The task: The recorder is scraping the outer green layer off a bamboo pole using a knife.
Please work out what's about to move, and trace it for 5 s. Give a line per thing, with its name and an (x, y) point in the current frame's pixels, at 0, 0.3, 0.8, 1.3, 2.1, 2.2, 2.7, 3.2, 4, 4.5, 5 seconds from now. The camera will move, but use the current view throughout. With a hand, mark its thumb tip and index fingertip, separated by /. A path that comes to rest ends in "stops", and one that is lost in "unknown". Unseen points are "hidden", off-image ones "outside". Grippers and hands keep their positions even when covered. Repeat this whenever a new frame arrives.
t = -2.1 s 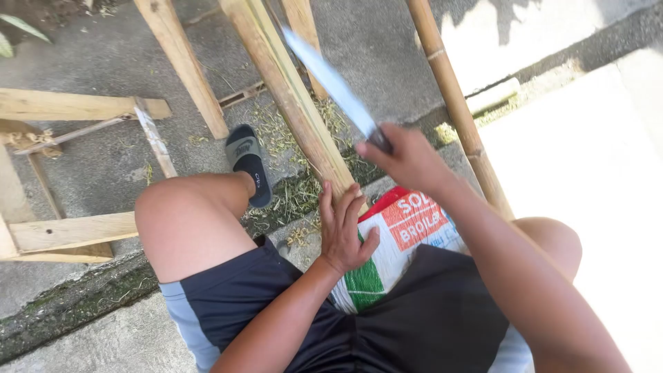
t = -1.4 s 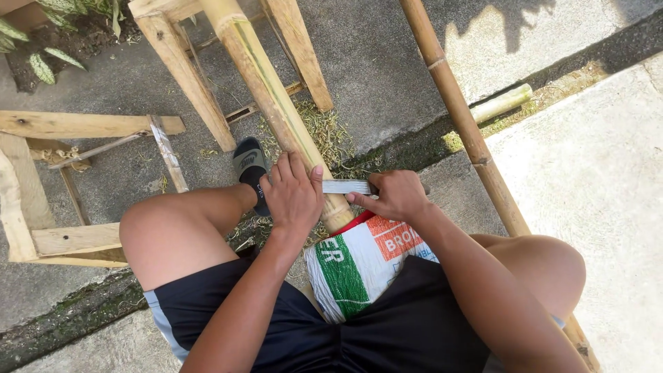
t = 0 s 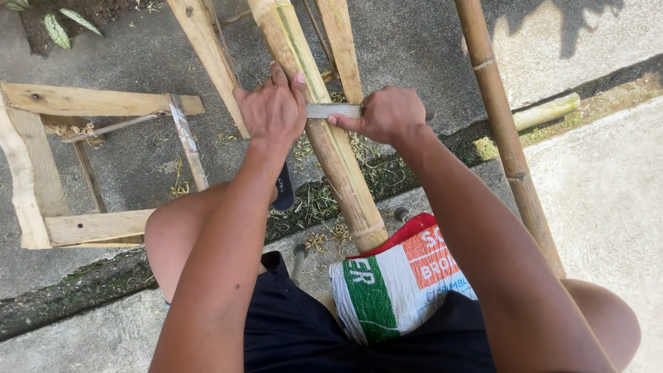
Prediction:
long knife with dark handle: (340, 111) (330, 76) (329, 61) (332, 71) (331, 67) (325, 55) (320, 45) (324, 40) (539, 221) (525, 197) (374, 229)
thick pale green bamboo pole: (278, 21) (291, 31) (308, 43) (290, 23) (293, 25) (293, 22) (297, 33) (301, 22) (297, 37) (307, 77) (264, 70)
left hand: (298, 75)/(271, 64) (290, 41)/(262, 31) (289, 27)/(272, 37) (294, 35)/(267, 23) (286, 32)/(264, 21) (281, 16)/(256, 3) (279, 12)/(257, 2) outside/(268, 6) (412, 233)/(386, 204) (420, 287)/(405, 282) (383, 292)/(368, 266)
right hand: (330, 127)/(378, 133) (319, 90)/(367, 97) (318, 78)/(366, 78) (326, 84)/(376, 90) (323, 83)/(371, 89) (320, 73)/(366, 80) (314, 63)/(363, 71) (312, 51)/(358, 69) (510, 220)/(514, 247) (501, 233)/(495, 254) (380, 250)/(411, 251)

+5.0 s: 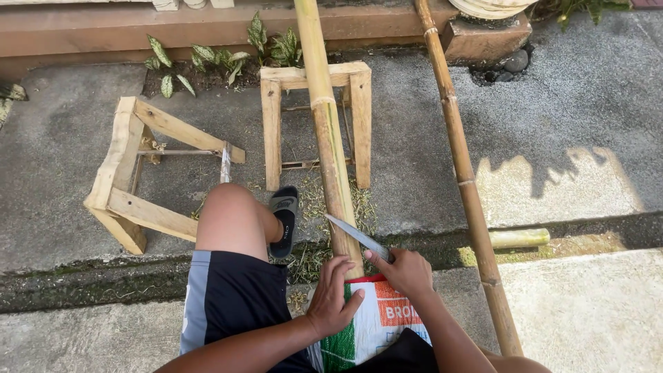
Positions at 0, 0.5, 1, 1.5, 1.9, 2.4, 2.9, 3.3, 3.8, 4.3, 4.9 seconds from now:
long knife with dark handle: (365, 240) (362, 244) (364, 234) (366, 234) (369, 243) (370, 243) (373, 246) (369, 221) (397, 219) (411, 179) (367, 202)
thick pale green bamboo pole: (322, 102) (322, 98) (323, 99) (327, 102) (329, 95) (325, 104) (331, 109) (332, 105) (340, 108) stops
left hand: (361, 288)/(354, 265) (332, 206)/(342, 211) (333, 196)/(344, 212) (337, 194)/(345, 209) (339, 203)/(346, 216) (337, 209)/(344, 224) (339, 208)/(346, 224) (338, 179)/(342, 194) (385, 264)/(362, 241) (382, 260)/(364, 239) (378, 267)/(360, 240)
right hand: (366, 254)/(391, 271) (355, 251)/(385, 262) (355, 241)/(383, 258) (358, 238)/(385, 256) (362, 247)/(391, 264) (362, 249)/(392, 268) (365, 250)/(395, 270) (359, 223)/(387, 249) (402, 229)/(409, 250) (412, 201)/(438, 225) (364, 212)/(402, 221)

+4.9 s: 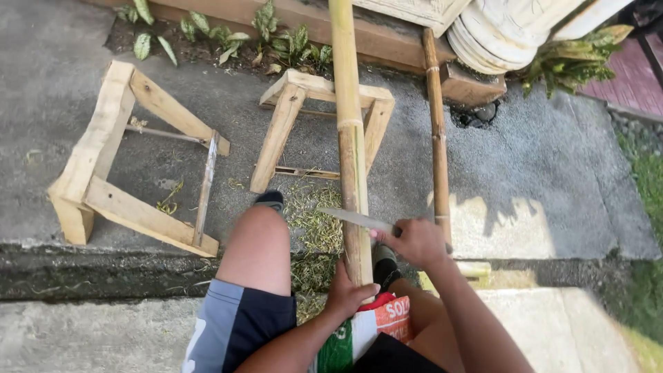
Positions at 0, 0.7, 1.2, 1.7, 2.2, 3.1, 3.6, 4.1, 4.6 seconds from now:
long knife with dark handle: (373, 224) (370, 251) (366, 238) (366, 236) (367, 229) (366, 223) (365, 207) (361, 186) (362, 159)
thick pale green bamboo pole: (350, 123) (341, 122) (342, 123) (343, 118) (341, 110) (341, 122) (343, 121) (343, 118) (345, 110)
left hand: (375, 288)/(353, 258) (329, 219)/(342, 227) (329, 201)/(336, 211) (321, 198)/(333, 205) (323, 190)/(332, 208) (327, 181)/(333, 198) (327, 164)/(333, 183) (326, 141)/(331, 163) (326, 120)/(328, 140)
right hand: (372, 235)/(403, 246) (365, 259)/(391, 267) (360, 245)/(385, 259) (361, 243)/(386, 254) (363, 237)/(390, 249) (361, 228)/(386, 244) (360, 214)/(382, 229) (355, 192)/(384, 212) (354, 163)/(383, 185)

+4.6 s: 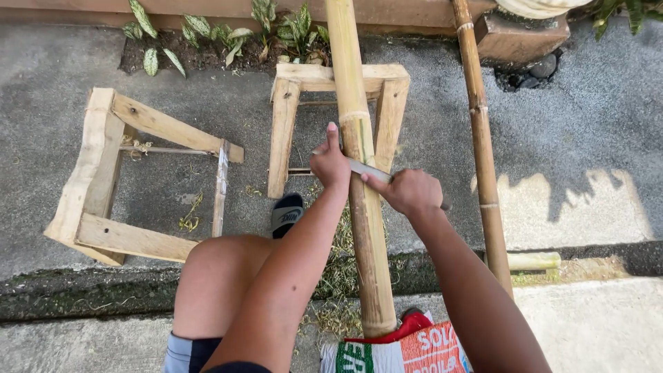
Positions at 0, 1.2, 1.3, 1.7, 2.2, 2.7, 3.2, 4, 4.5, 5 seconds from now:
long knife with dark handle: (374, 173) (380, 159) (376, 144) (378, 149) (377, 135) (381, 238) (379, 242) (379, 249) (382, 224) (378, 222)
thick pale green bamboo pole: (354, 117) (359, 118) (359, 122) (360, 122) (358, 119) (352, 132) (352, 126) (351, 134) (355, 125) (353, 127)
left hand: (330, 131)/(338, 150) (337, 115)/(348, 134) (336, 94)/(347, 117) (335, 101)/(342, 127) (340, 85)/(340, 110) (343, 191)/(350, 208) (343, 195)/(346, 204) (349, 206)/(342, 211) (351, 182)/(340, 185) (335, 166)/(349, 181)
right hand: (362, 181)/(399, 202) (369, 165)/(407, 190) (364, 150)/(401, 174) (367, 155)/(402, 178) (366, 140)/(400, 166) (375, 244)/(406, 267) (371, 250)/(401, 271) (374, 258)/(403, 272) (375, 234)/(405, 258) (371, 228)/(398, 253)

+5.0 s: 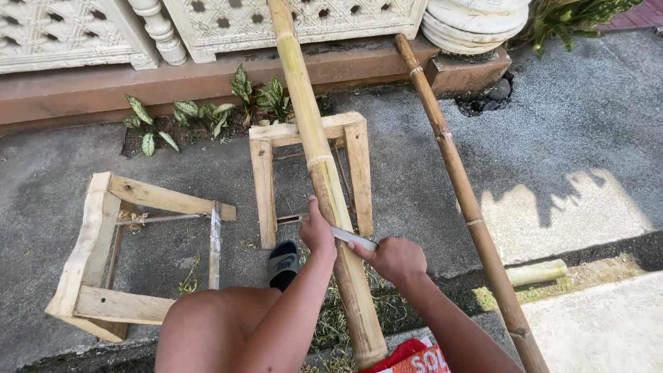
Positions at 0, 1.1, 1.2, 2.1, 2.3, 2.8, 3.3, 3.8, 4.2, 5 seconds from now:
long knife with dark handle: (358, 240) (356, 200) (358, 212) (351, 201) (352, 199) (350, 174) (352, 189) (351, 196) (360, 202) (354, 179)
thick pale green bamboo pole: (320, 161) (326, 161) (327, 170) (326, 176) (325, 172) (328, 160) (330, 173) (327, 172) (332, 169) (327, 164)
left hand: (311, 197)/(328, 209) (312, 155)/(311, 178) (313, 168)/(312, 193) (308, 160)/(302, 182) (308, 154)/(305, 173) (308, 138)/(303, 154) (314, 146)/(301, 162) (315, 152)/(296, 168) (323, 157)/(308, 167) (338, 153)/(296, 157)
right hand: (350, 246)/(383, 266) (345, 203)/(379, 221) (348, 215)/(382, 239) (341, 205)/(374, 229) (342, 204)/(380, 226) (340, 178)/(375, 200) (344, 193)/(375, 217) (343, 199)/(378, 221) (352, 202)/(380, 227) (358, 190)/(364, 220)

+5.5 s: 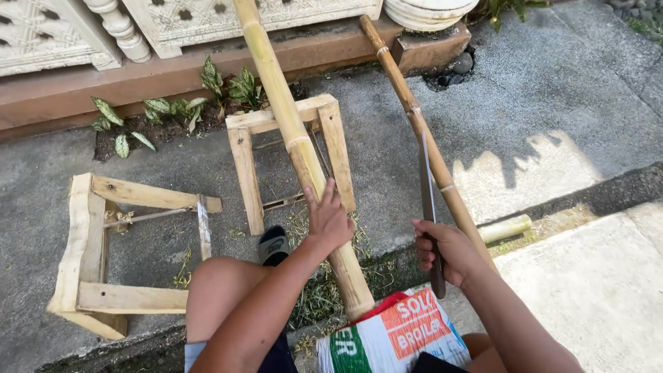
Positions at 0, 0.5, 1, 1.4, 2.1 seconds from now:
long knife with dark handle: (429, 207) (423, 235) (445, 227) (472, 226) (357, 277)
thick pale green bamboo pole: (298, 143) (289, 131) (297, 149) (296, 149) (297, 156)
left hand: (347, 221)/(337, 221) (315, 162)/(286, 130) (357, 229)/(341, 246) (332, 199)/(301, 171) (369, 319)/(358, 315)
right hand: (415, 228)/(423, 240) (406, 243)/(413, 260) (425, 233)/(431, 249) (451, 231)/(455, 248) (358, 280)/(384, 288)

